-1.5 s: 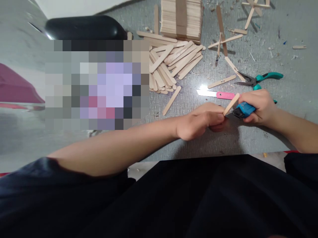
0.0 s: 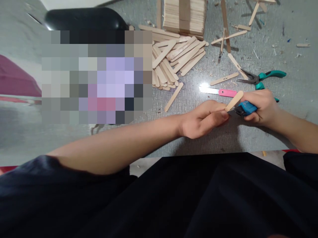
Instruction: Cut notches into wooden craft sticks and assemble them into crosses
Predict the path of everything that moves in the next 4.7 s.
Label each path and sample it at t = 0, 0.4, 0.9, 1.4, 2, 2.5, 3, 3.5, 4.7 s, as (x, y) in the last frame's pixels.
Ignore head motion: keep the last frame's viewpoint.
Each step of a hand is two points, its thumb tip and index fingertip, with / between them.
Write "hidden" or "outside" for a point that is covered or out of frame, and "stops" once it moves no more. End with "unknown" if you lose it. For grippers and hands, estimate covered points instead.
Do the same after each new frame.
blue utility knife: (243, 108) (245, 102) (244, 103) (243, 110) (242, 114) (244, 112) (243, 104) (247, 113) (241, 102)
wooden craft stick: (233, 102) (231, 88) (231, 92) (232, 106) (231, 116) (232, 111) (230, 96) (236, 112) hidden
left hand: (237, 115)/(213, 126) (233, 106)/(214, 119) (238, 101)/(223, 114) (241, 122)/(220, 131) (246, 132)/(222, 134) (241, 121)/(217, 128) (238, 105)/(222, 117) (247, 129)/(222, 138) unknown
right hand: (243, 123)/(242, 109) (241, 115)/(249, 108) (240, 117)/(245, 106) (240, 125)/(242, 108) (238, 128)/(239, 111) (240, 127)/(242, 111) (238, 115)/(249, 108) (246, 127)/(240, 111) (236, 111)/(249, 104)

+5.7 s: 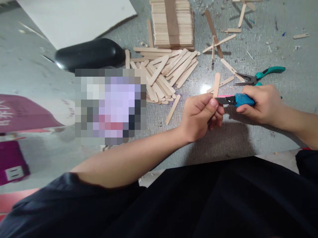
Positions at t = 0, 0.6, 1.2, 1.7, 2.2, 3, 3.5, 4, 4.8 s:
blue utility knife: (238, 100) (240, 98) (242, 105) (242, 110) (240, 105) (239, 99) (241, 94) (240, 96) (240, 98)
wooden craft stick: (216, 87) (215, 85) (221, 99) (225, 108) (227, 99) (218, 85) (216, 83) (216, 84) (217, 87)
left hand: (229, 93)/(220, 114) (226, 93)/(216, 116) (232, 113)/(216, 130) (233, 120)/(220, 133) (234, 107)/(222, 123) (225, 93)/(222, 112) (228, 90)/(222, 110) (224, 91)/(219, 114) (226, 95)/(218, 117)
right hand: (234, 112)/(245, 104) (235, 109)/(247, 104) (238, 119)/(250, 107) (239, 125)/(249, 108) (238, 118)/(249, 105) (234, 110)/(244, 103) (236, 104)/(247, 98) (235, 106)/(249, 100) (238, 107)/(248, 101)

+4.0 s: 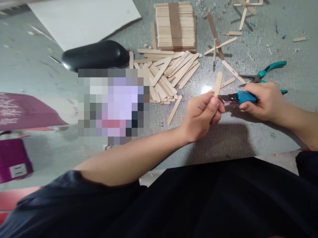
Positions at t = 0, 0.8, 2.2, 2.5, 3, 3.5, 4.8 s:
blue utility knife: (241, 97) (241, 99) (240, 106) (241, 105) (245, 100) (243, 102) (243, 107)
wooden craft stick: (218, 85) (218, 88) (224, 99) (227, 97) (221, 95) (222, 94) (224, 106)
left hand: (225, 92)/(220, 114) (227, 96)/(219, 118) (235, 114)/(224, 128) (236, 113)/(223, 126) (231, 110)/(220, 126) (231, 106)/(220, 127) (244, 121)/(218, 136)
right hand: (236, 107)/(250, 101) (238, 108)/(248, 102) (238, 119)/(246, 108) (238, 118)/(249, 107) (242, 112)/(250, 104) (240, 115)/(250, 104) (240, 121)/(253, 107)

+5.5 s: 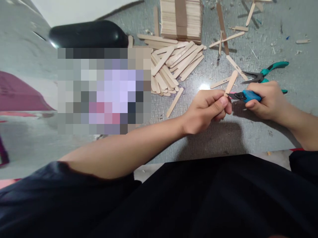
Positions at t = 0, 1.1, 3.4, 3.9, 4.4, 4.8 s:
blue utility knife: (246, 97) (247, 95) hidden (243, 104) stops
wooden craft stick: (231, 83) (228, 77) (237, 96) (233, 93) (234, 97) (232, 94)
left hand: (239, 99)/(227, 117) (230, 85)/(226, 110) (234, 111)/(221, 126) (229, 105)/(215, 123) (230, 108)/(213, 125) (229, 109)/(217, 126)

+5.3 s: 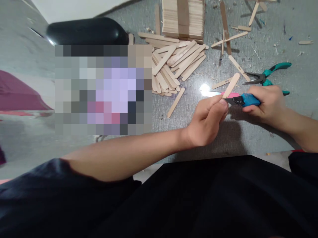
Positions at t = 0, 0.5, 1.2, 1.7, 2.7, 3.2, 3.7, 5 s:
blue utility knife: (245, 100) (245, 100) (243, 97) (241, 97) (252, 83) (272, 83) (256, 119) (250, 123)
wooden craft stick: (231, 87) (231, 86) (227, 80) (224, 81) (233, 95) (234, 111) (237, 115) (234, 119)
left hand: (229, 96)/(215, 120) (232, 95)/(214, 119) (228, 90)/(219, 113) (224, 92)/(227, 107) (232, 102)/(234, 110) (223, 115)/(229, 114) (224, 111)/(222, 116) (227, 121)/(232, 120)
right hand: (241, 114)/(248, 103) (241, 112)/(248, 105) (237, 107)/(244, 100) (236, 106)/(245, 99) (249, 93)/(247, 88) (287, 88)/(273, 103) (252, 119)/(263, 127) (244, 124)/(256, 131)

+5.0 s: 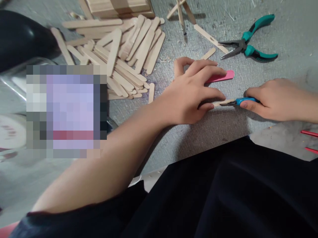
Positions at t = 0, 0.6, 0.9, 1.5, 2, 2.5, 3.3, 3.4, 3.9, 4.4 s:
blue utility knife: (241, 102) (242, 101) (242, 100) (242, 99) (243, 98) (243, 97) (249, 76) (246, 66) (229, 57) (219, 68)
wooden craft stick: (224, 102) (224, 102) (224, 102) (225, 102) (225, 102) (224, 101) (225, 78) (218, 64) (198, 48) (191, 46)
left hand: (215, 107)/(222, 103) (216, 107)/(222, 101) (221, 109)/(221, 103) (218, 107)/(222, 101) (216, 91)/(217, 95) (220, 92)/(218, 95) (216, 83)/(215, 69) (214, 75)/(209, 75) (195, 63)/(188, 85) (188, 59)/(182, 85)
right hand: (235, 105)/(250, 108) (237, 102)/(253, 105) (237, 102)/(254, 106) (237, 101)/(262, 107) (236, 104)/(270, 104) (236, 105)/(272, 106) (248, 88)/(274, 75) (248, 76)/(275, 63) (223, 69)/(243, 66) (216, 75)/(226, 73)

